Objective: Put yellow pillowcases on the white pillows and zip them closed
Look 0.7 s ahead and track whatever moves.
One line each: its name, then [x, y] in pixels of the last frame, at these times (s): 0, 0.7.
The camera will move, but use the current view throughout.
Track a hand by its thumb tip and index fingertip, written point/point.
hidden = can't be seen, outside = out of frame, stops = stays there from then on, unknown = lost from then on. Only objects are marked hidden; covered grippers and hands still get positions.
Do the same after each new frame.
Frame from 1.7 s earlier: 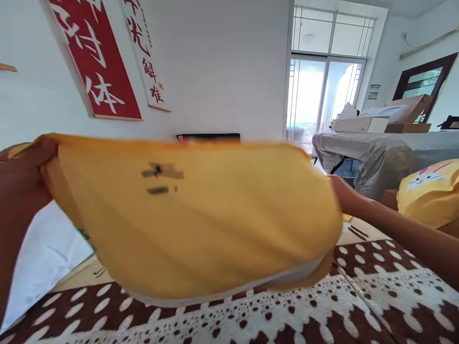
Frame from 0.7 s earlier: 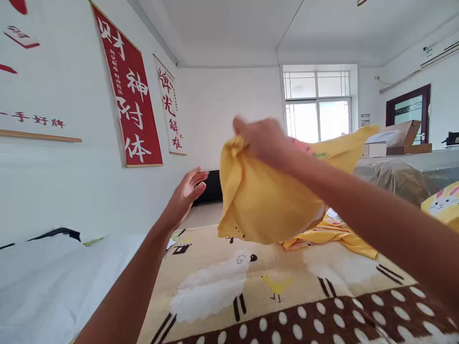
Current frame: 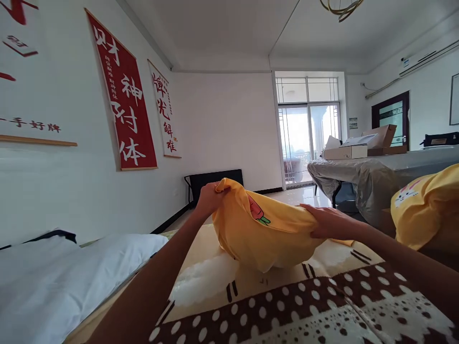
white pillow in yellow rabbit pillowcase: [264, 232] [255, 221]
left hand: [229, 188]/[225, 195] [214, 183]/[217, 184]
right hand: [315, 236]/[299, 210] [292, 182]/[291, 185]

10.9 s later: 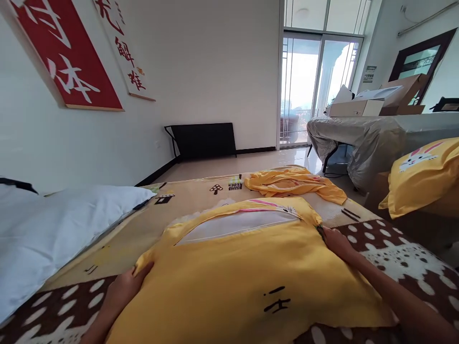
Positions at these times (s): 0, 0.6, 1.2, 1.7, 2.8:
white pillow in yellow rabbit pillowcase: [240, 282] [244, 261] [246, 254] [235, 235] [246, 229]
right hand: [321, 232]/[321, 237] [270, 230]/[277, 237] [287, 213]/[292, 223] [275, 208]/[268, 203] [296, 199]/[289, 192]

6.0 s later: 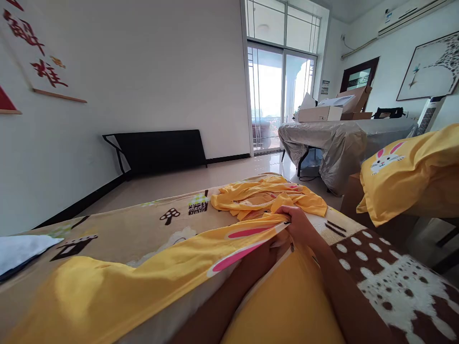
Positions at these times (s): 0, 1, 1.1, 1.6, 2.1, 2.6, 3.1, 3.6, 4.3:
left hand: [277, 244]/[281, 240] [285, 243]/[289, 225] [281, 239]/[284, 224] [278, 233]/[279, 223] [275, 233]/[278, 224] [287, 243]/[292, 244] [283, 240]/[286, 222] [279, 237]/[282, 224] [276, 233]/[276, 225]

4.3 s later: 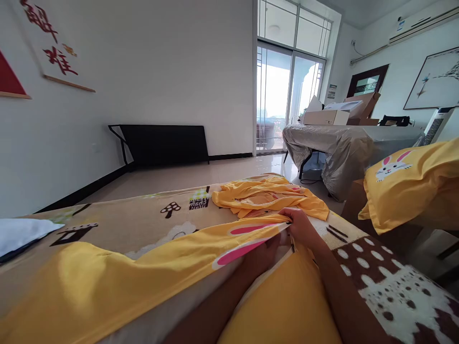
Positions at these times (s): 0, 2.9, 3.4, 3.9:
left hand: [279, 234]/[278, 225] [274, 225]/[273, 218] unknown
right hand: [287, 228]/[275, 222] [278, 228]/[269, 223] [278, 231]/[268, 228] [287, 212]/[284, 218]

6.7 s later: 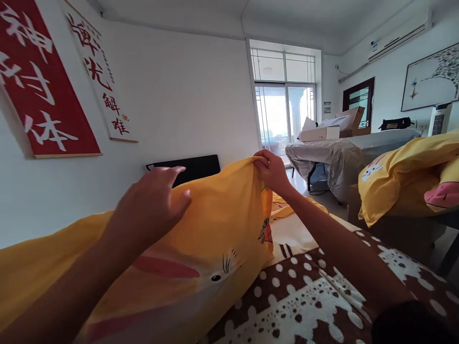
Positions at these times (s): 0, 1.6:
white pillow in yellow rabbit pillowcase: [169, 263] [188, 247]
left hand: [187, 188]/[178, 171] [241, 160]/[227, 163]
right hand: [256, 162]/[254, 163] [277, 265]/[272, 262]

